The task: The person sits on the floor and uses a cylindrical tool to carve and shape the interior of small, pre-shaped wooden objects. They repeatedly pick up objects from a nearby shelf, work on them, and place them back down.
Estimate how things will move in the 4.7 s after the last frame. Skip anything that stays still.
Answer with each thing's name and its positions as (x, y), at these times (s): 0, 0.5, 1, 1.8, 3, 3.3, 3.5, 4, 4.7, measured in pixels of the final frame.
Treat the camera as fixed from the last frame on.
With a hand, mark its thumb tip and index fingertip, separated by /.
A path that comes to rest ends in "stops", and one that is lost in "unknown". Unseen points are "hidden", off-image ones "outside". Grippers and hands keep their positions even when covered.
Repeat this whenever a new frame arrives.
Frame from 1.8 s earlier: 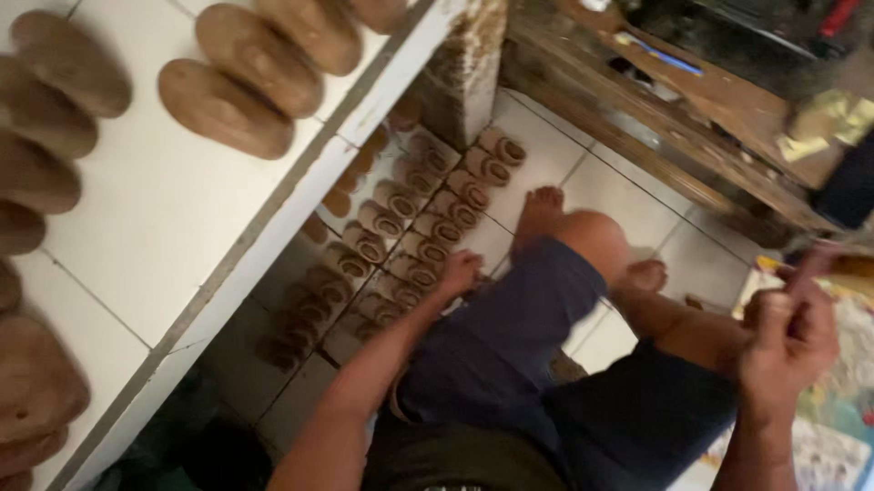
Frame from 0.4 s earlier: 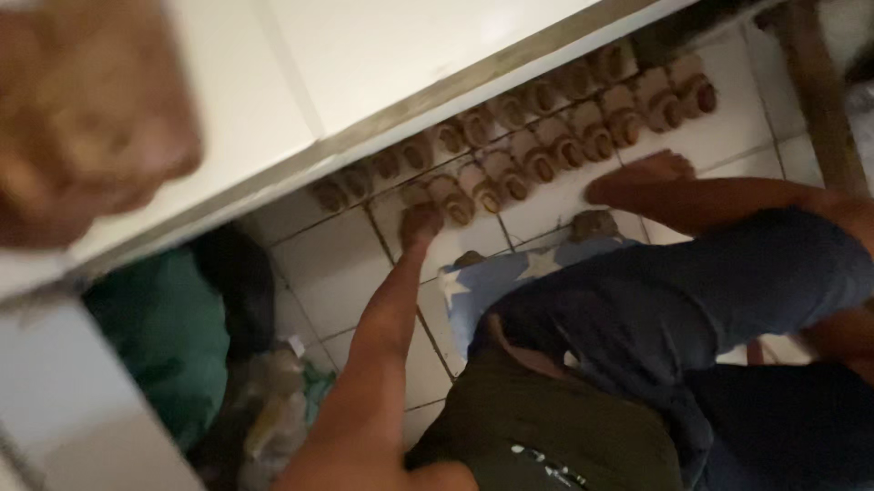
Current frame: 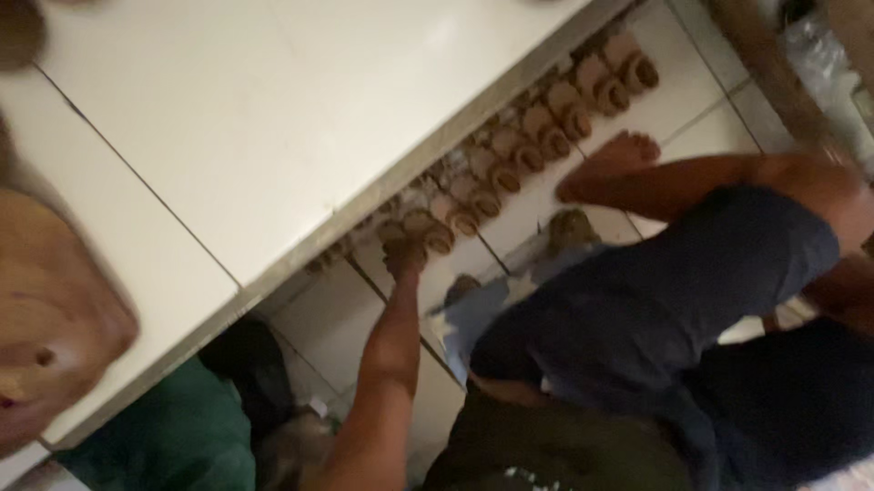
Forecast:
reddish cylindrical tube tool: hidden outside outside outside outside (855, 302) (869, 260) (855, 264) outside
small tan strapped sandal: (543, 55) (540, 59) (536, 63) (837, 179) (847, 213) (837, 211) (852, 225) (855, 223) (836, 219)
left hand: (416, 229)/(406, 228) (558, 71)/(542, 70) (548, 53)/(542, 65) outside outside outside outside outside outside
right hand: outside/(872, 256) outside outside outside outside (850, 324)/outside (848, 307)/outside (836, 303)/outside outside

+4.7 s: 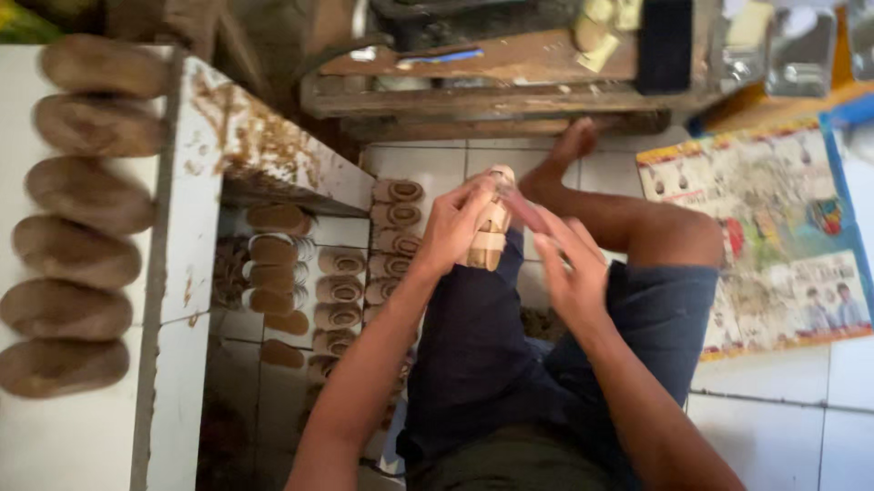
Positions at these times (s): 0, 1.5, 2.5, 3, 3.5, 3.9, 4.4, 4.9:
reddish cylindrical tube tool: (524, 211) (508, 236) (505, 205) (533, 202) (519, 200) (525, 188) (516, 194) (529, 208)
small tan strapped sandal: (490, 221) (483, 219) (478, 219) (483, 220) (486, 223) (484, 185) (494, 189) (483, 190)
left hand: (488, 189)/(500, 182) (475, 188)/(488, 182) (503, 226)/(508, 178) (511, 227)/(512, 178) (509, 232)/(514, 188) (507, 212)/(509, 148) (511, 221)/(516, 164) (504, 224)/(507, 166)
right hand: (533, 241)/(535, 223) (522, 250)/(522, 225) (526, 221)/(519, 195) (548, 214)/(544, 189) (539, 226)/(535, 199) (540, 211)/(539, 185) (537, 214)/(534, 188) (539, 221)/(540, 194)

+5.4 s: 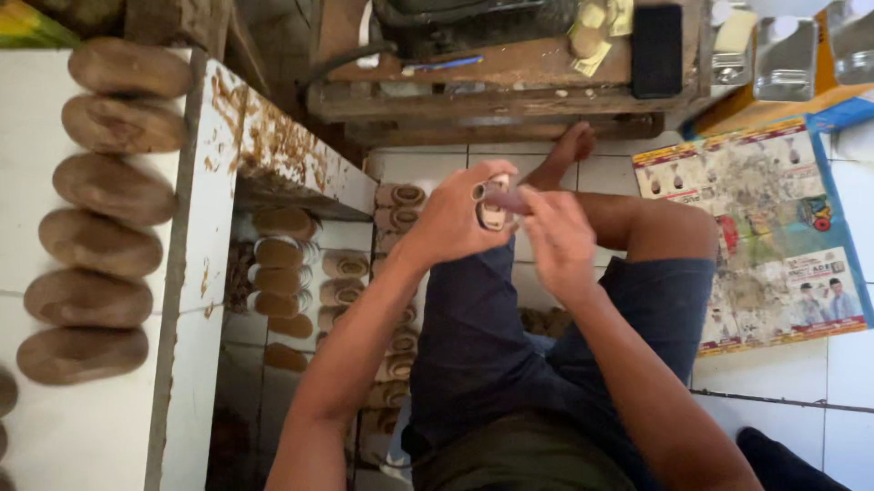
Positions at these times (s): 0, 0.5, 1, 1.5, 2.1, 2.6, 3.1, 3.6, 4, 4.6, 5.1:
reddish cylindrical tube tool: (507, 200) (529, 210) (530, 207) (515, 214) (549, 172) (534, 265) (545, 254) (536, 266) (521, 271) (473, 246) (514, 247)
small tan strapped sandal: (493, 203) (489, 212) (491, 212) (487, 206) (519, 244) (504, 231) (496, 230) (505, 223) (503, 213) (475, 211) (479, 215)
left hand: (507, 229)/(508, 169) (505, 233)/(508, 183) (505, 231)/(508, 183) (504, 227)/(505, 175) (496, 202)/(524, 187) (492, 191)/(505, 191) (490, 186)/(504, 183) (494, 181)/(501, 181) (494, 176)/(502, 173) (467, 176)/(455, 163) (475, 181)/(464, 165)
right hand: (538, 219)/(535, 192) (540, 223)/(536, 196) (540, 230)/(541, 204) (532, 235)/(530, 212) (568, 207)/(572, 181) (546, 271)/(541, 246) (559, 267)/(557, 243) (560, 273)/(557, 249) (557, 275)/(556, 254) (508, 257)/(501, 234) (525, 256)/(518, 233)

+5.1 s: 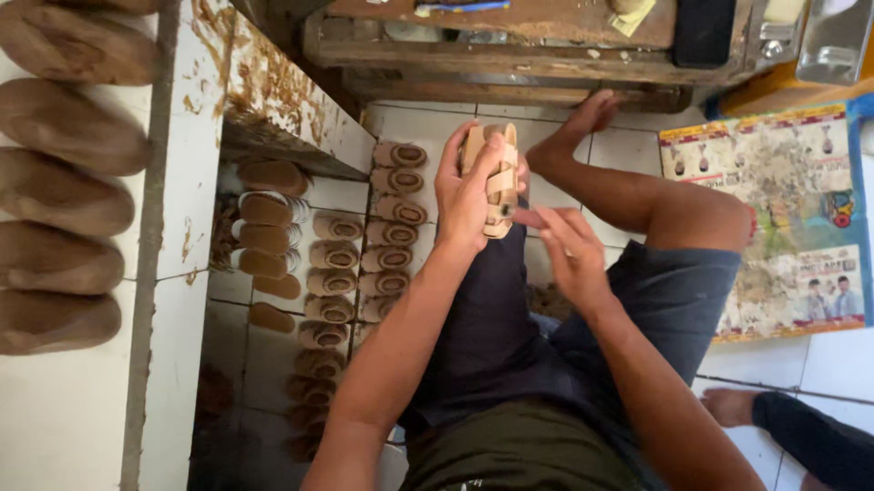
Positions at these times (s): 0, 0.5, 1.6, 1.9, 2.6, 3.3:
reddish cylindrical tube tool: (531, 218) (551, 206) (547, 198) (533, 198) (518, 160) (552, 172)
small tan strapped sandal: (497, 180) (498, 179) (503, 193) stops
left hand: (498, 142)/(483, 122) (502, 142)/(486, 121) (512, 154)/(500, 129) (513, 159)/(503, 133) (509, 158)/(503, 132) (503, 159)/(498, 138)
right hand: (542, 228)/(537, 203) (553, 224)/(552, 199) (558, 209)/(552, 183) (551, 213)/(547, 187) (546, 197)/(545, 168) (561, 201)/(563, 171)

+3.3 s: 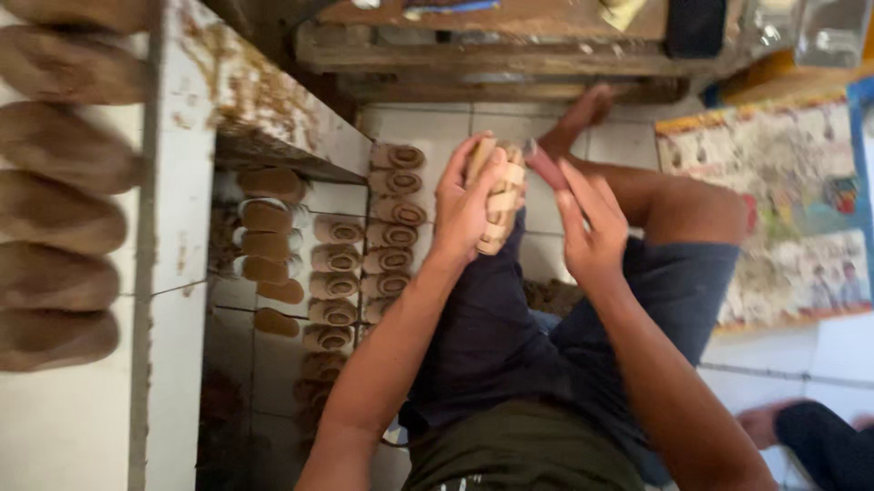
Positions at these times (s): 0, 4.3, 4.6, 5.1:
reddish cylindrical tube tool: (548, 169) hidden (617, 197) (482, 225)
small tan strapped sandal: (498, 195) (340, 203) stops
small tan strapped sandal: (339, 229) (383, 181) (444, 131) (483, 197)
left hand: (498, 159)/(492, 137) (363, 186)/(372, 170) (399, 117)/(435, 81) (487, 166)/(486, 146)
right hand: (558, 198)/(558, 168) (682, 196)/(695, 164) (626, 219)/(606, 199) (518, 247)/(516, 221)

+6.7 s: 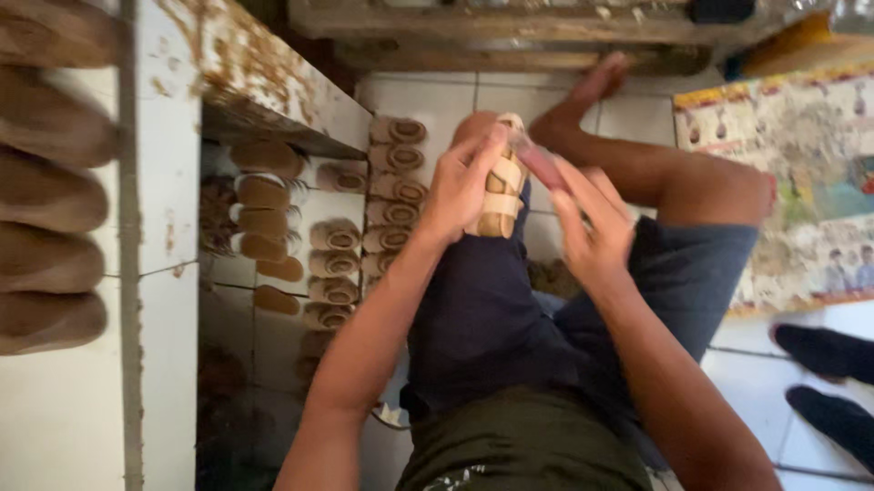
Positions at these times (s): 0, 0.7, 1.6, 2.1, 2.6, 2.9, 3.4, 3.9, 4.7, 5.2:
reddish cylindrical tube tool: (541, 165) (519, 192) (525, 167) (530, 180) (564, 172) (535, 164) (554, 169) (553, 173) (528, 184) (550, 193)
small tan strapped sandal: (500, 177) (487, 175) (496, 193) (492, 196) (494, 179) (521, 150) (512, 153) (513, 162) (512, 186) (509, 190)
left hand: (496, 134)/(515, 141) (477, 126)/(504, 135) (529, 207)/(535, 170) (520, 207)/(528, 175) (525, 201)/(532, 145) (535, 185)/(546, 128) (529, 186)/(543, 136) (527, 195)/(539, 129) (522, 206)/(543, 148) (523, 208)/(541, 154)
right hand: (554, 198)/(557, 172) (530, 210)/(533, 184) (550, 196)/(551, 166) (553, 199)/(552, 172) (568, 187)/(569, 157) (562, 178)/(562, 150) (565, 188)/(565, 158) (570, 190)/(572, 159) (565, 202)/(564, 175) (560, 214)/(560, 187)

